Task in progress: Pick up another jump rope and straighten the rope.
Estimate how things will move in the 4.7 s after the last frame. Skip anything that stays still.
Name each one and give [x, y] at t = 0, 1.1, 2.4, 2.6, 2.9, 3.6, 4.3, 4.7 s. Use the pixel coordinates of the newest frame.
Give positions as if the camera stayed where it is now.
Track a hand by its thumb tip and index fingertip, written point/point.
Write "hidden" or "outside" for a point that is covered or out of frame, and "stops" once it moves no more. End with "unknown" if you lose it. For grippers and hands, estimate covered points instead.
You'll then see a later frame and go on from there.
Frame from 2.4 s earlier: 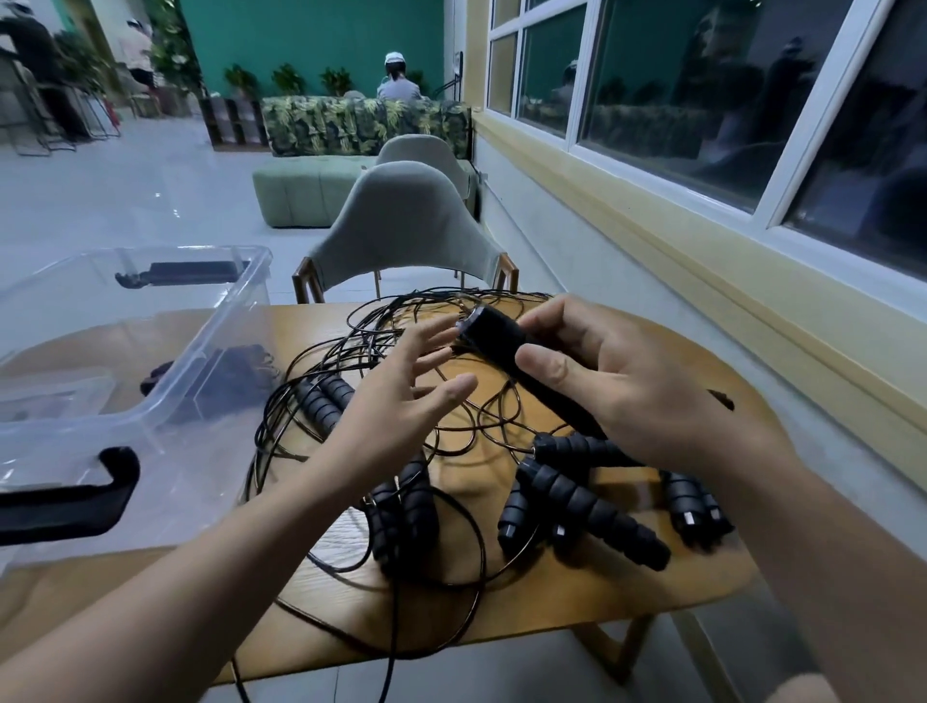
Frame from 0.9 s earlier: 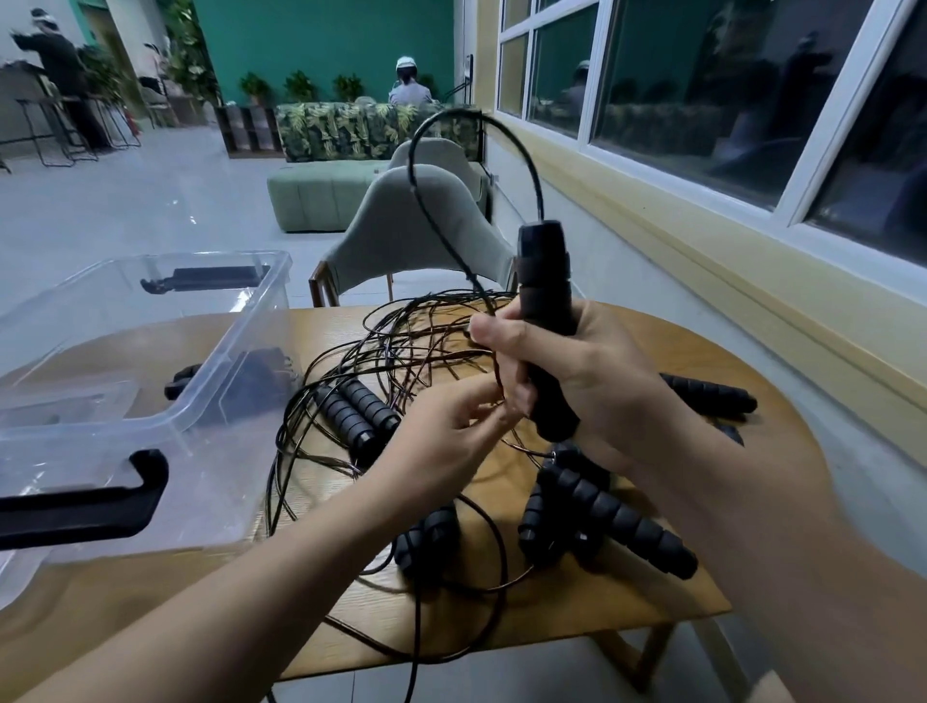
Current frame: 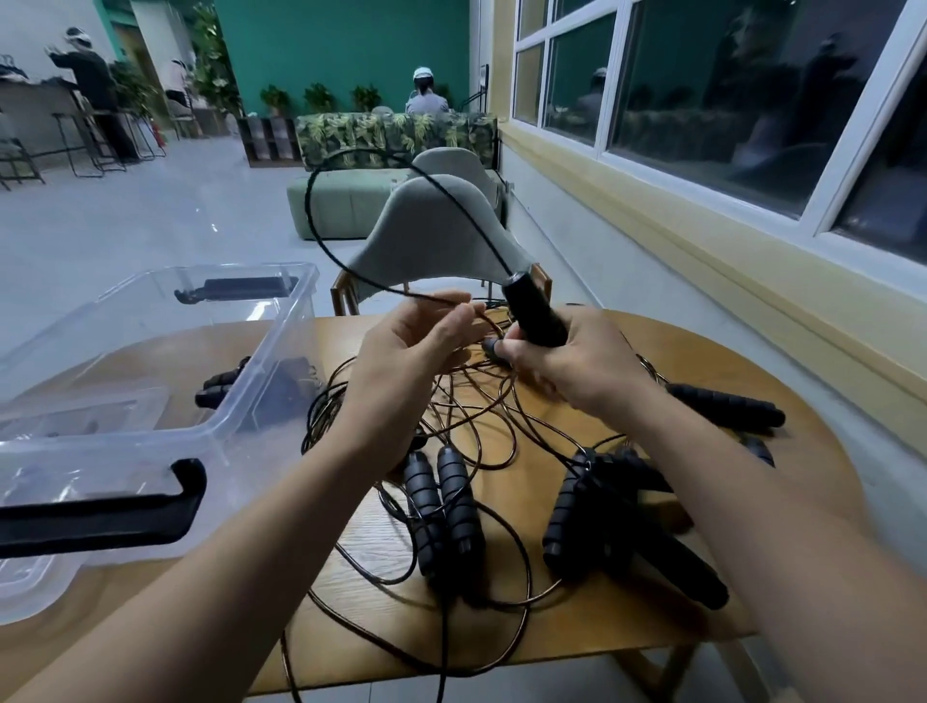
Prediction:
black jump rope with foam handles: [535, 315] [530, 282] [593, 277] [543, 331] [526, 328] [658, 241] [527, 334] [575, 271]
left hand: [465, 312]/[471, 302] [488, 264]/[491, 269] [475, 338]/[469, 349] [478, 334]/[472, 345] [483, 341]/[481, 347] [463, 358]/[446, 368] [484, 349]/[482, 354] [471, 372]/[460, 379]
right hand: [503, 348]/[514, 352] [492, 309]/[499, 316] [550, 250]/[554, 271] [496, 321]/[509, 331] [484, 329]/[489, 336] [614, 203]/[621, 221] [480, 335]/[490, 339] [523, 266]/[539, 271]

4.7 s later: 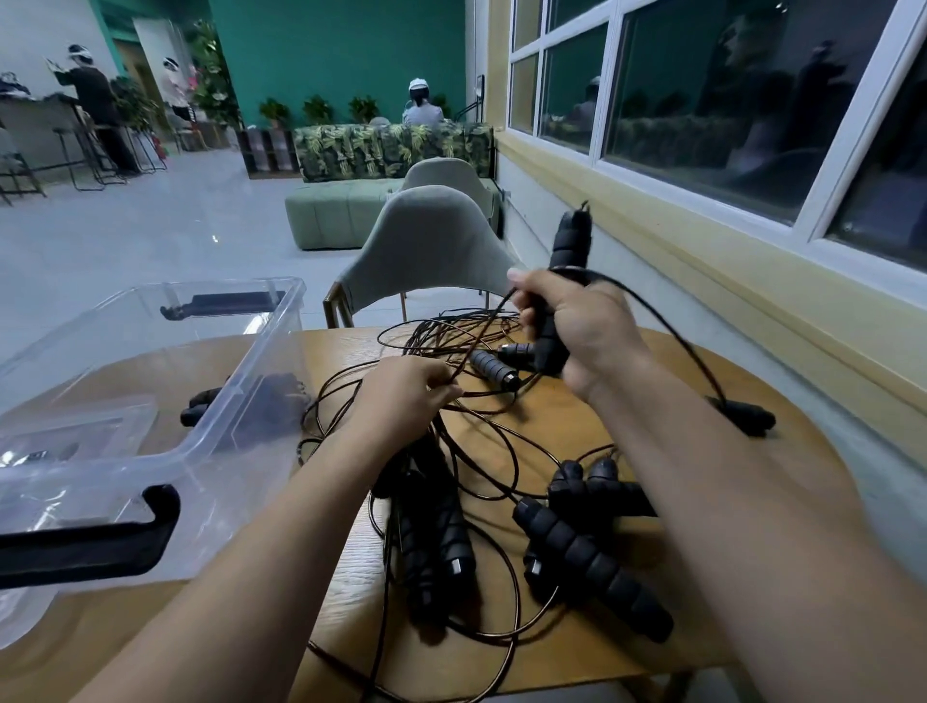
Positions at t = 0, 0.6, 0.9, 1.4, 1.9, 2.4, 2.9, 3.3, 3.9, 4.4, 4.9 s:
black jump rope with foam handles: [562, 284] [612, 288] [523, 352] [486, 351] [563, 265] [539, 339] [492, 352] [495, 339] [610, 250] [517, 342] [536, 285]
left hand: [459, 387]/[448, 394] [455, 386]/[431, 400] [457, 384]/[434, 399] [464, 385]/[460, 389] [455, 384]/[446, 390] [462, 372]/[441, 386] [460, 375]/[452, 389] [470, 376]/[458, 386] [457, 381]/[437, 396] [478, 369]/[462, 380] [475, 381]/[463, 384]
right hand: [508, 281]/[524, 286] [564, 261]/[571, 278] [474, 350]/[491, 355] [462, 374]/[475, 383] [520, 282]/[530, 290] [491, 335]/[504, 342] [462, 371]/[467, 370] [467, 363]/[478, 370] [561, 243]/[573, 247] [471, 351]/[482, 350] [488, 291]/[502, 292]

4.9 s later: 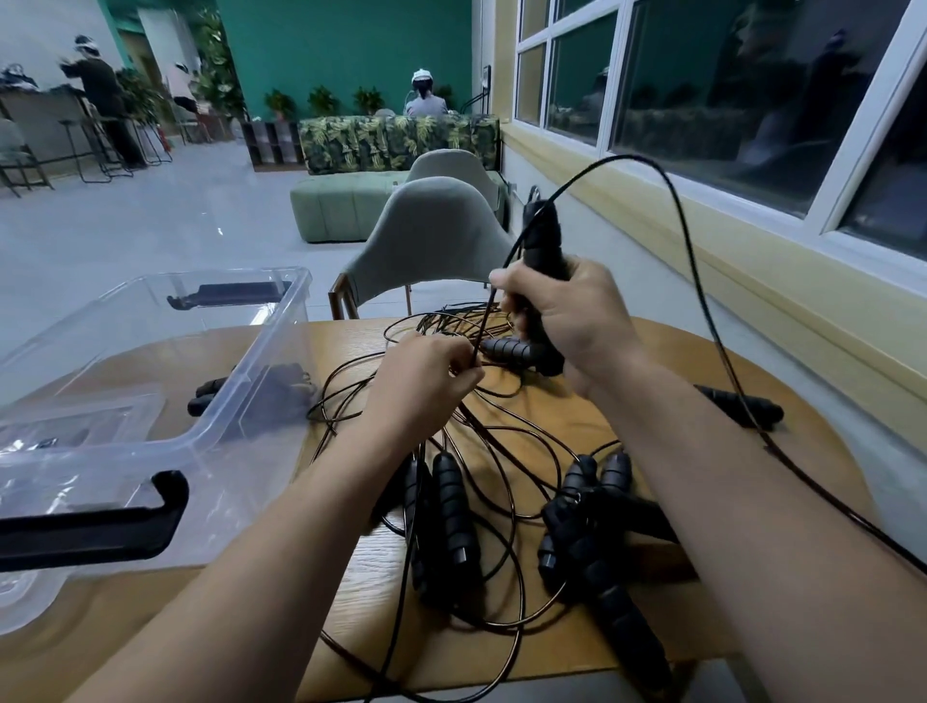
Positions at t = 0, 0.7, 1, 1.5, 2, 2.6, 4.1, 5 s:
black jump rope with foam handles: [543, 275] [548, 322] [513, 342] [525, 314] [558, 240] [531, 298] [528, 285] [556, 266]
left hand: [481, 372]/[469, 375] [479, 331]/[476, 344] [461, 308]/[460, 323] [446, 317]/[467, 318] [528, 355]/[514, 327] [468, 277]/[481, 289] [438, 231]/[451, 244] [494, 286]/[509, 298]
right hand: [496, 280]/[509, 282] [497, 315]/[517, 320] [474, 363]/[482, 363] [485, 335]/[495, 335] [500, 250]/[514, 249] [491, 302]/[499, 314] [494, 319]/[502, 313] [508, 289]/[513, 290]

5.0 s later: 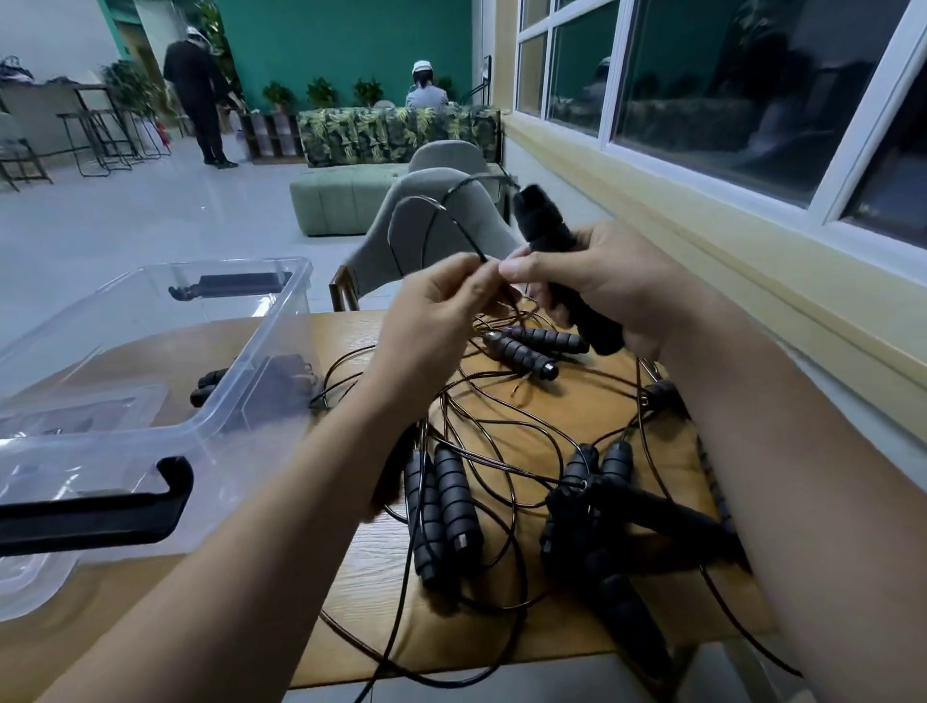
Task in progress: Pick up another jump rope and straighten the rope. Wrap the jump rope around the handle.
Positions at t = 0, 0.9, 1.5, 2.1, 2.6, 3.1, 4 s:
black jump rope with foam handles: [558, 254] [556, 231] [542, 291] [506, 327] [550, 255] [547, 337] [489, 382]
left hand: [495, 274]/[511, 285] [514, 316]/[533, 314] [450, 260]/[471, 272] [401, 232]/[422, 247] [522, 327]/[523, 333] [519, 352]/[513, 349] [496, 389]/[497, 369]
right hand: [509, 277]/[515, 278] [501, 244]/[518, 247] [500, 317]/[506, 315] [467, 360]/[490, 359] [492, 260]/[520, 275] [543, 273]/[532, 305] [469, 464]/[492, 322]

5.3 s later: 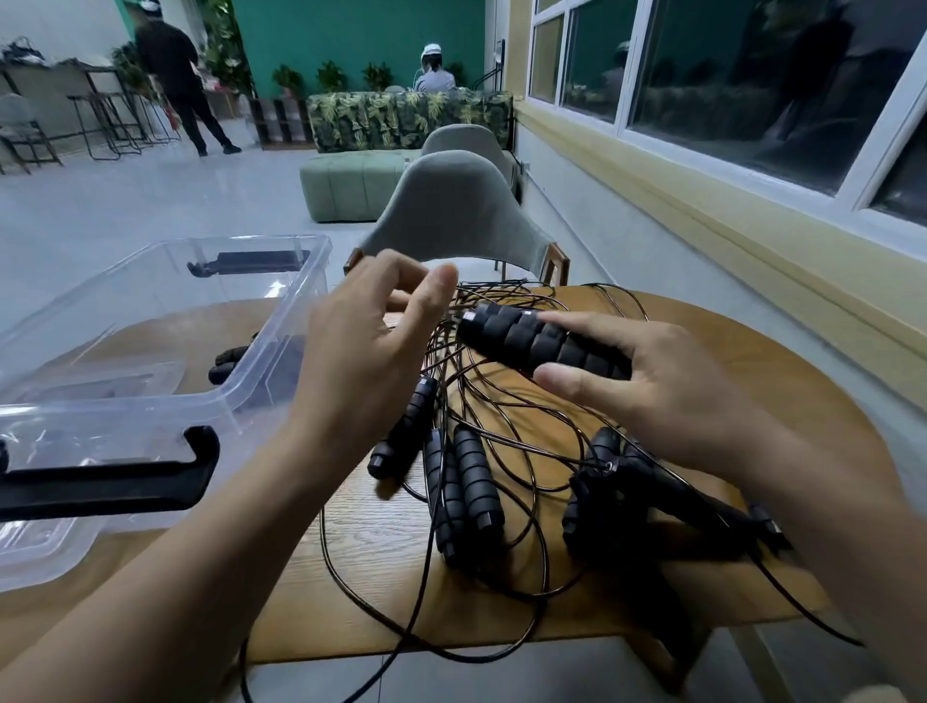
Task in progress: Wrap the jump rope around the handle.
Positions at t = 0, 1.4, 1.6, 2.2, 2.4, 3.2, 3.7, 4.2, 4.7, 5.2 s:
black jump rope with foam handles: [539, 344] [520, 378] [542, 345] [604, 276] [593, 289] [582, 427] [590, 335] [616, 250] [573, 323] [605, 434]
right hand: [547, 376]/[535, 319] [545, 392]/[516, 402] [571, 345]/[545, 360] [605, 293]/[620, 275] [593, 315]/[616, 292] [606, 454]/[578, 417] [652, 360]/[586, 353] [652, 237]/[638, 242] [574, 350]/[586, 325] [630, 443]/[626, 437]

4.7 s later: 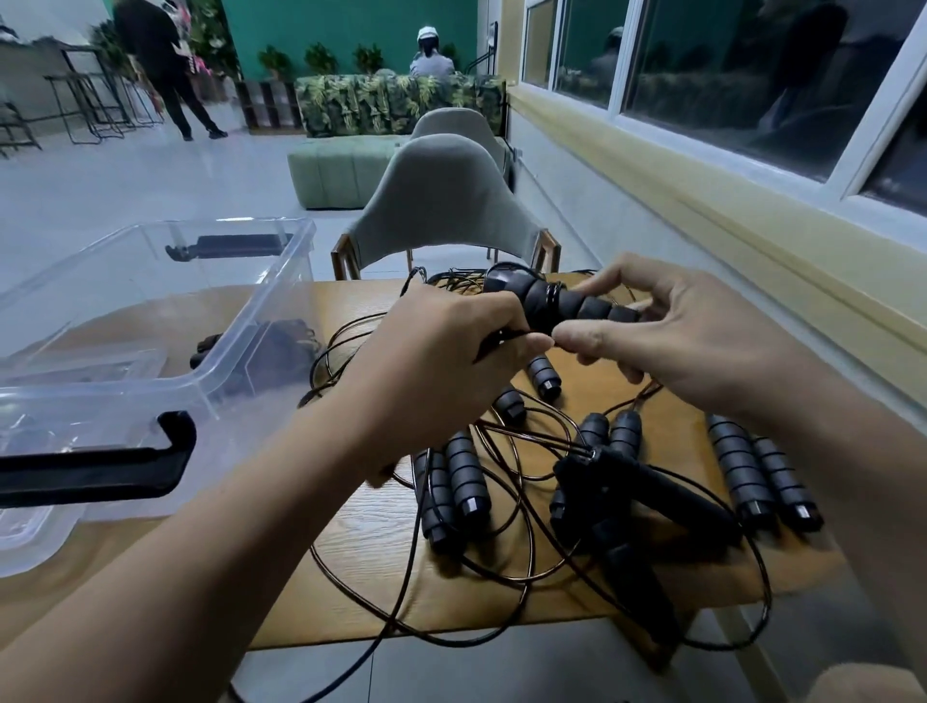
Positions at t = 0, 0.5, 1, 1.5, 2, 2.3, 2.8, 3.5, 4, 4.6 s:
black jump rope with foam handles: [558, 304] [589, 416] [587, 295] [609, 201] [573, 289] [567, 373] [598, 410] [559, 316] [545, 304] [609, 251]
left hand: [542, 332]/[511, 344] [566, 398]/[508, 380] [514, 310]/[520, 365] [527, 318]/[522, 354] [529, 329]/[513, 337] [548, 364]/[522, 358] [549, 347]/[538, 347] [495, 330]/[480, 360] [527, 340]/[527, 345] [495, 312]/[492, 326]
right hand: [559, 331]/[572, 306] [614, 425]/[611, 419] [650, 268]/[576, 318] [648, 201]/[635, 196] [562, 312]/[566, 245] [566, 386]/[545, 342] [628, 401]/[578, 404] [592, 318]/[527, 297] [573, 306]/[528, 332] [642, 246]/[577, 259]

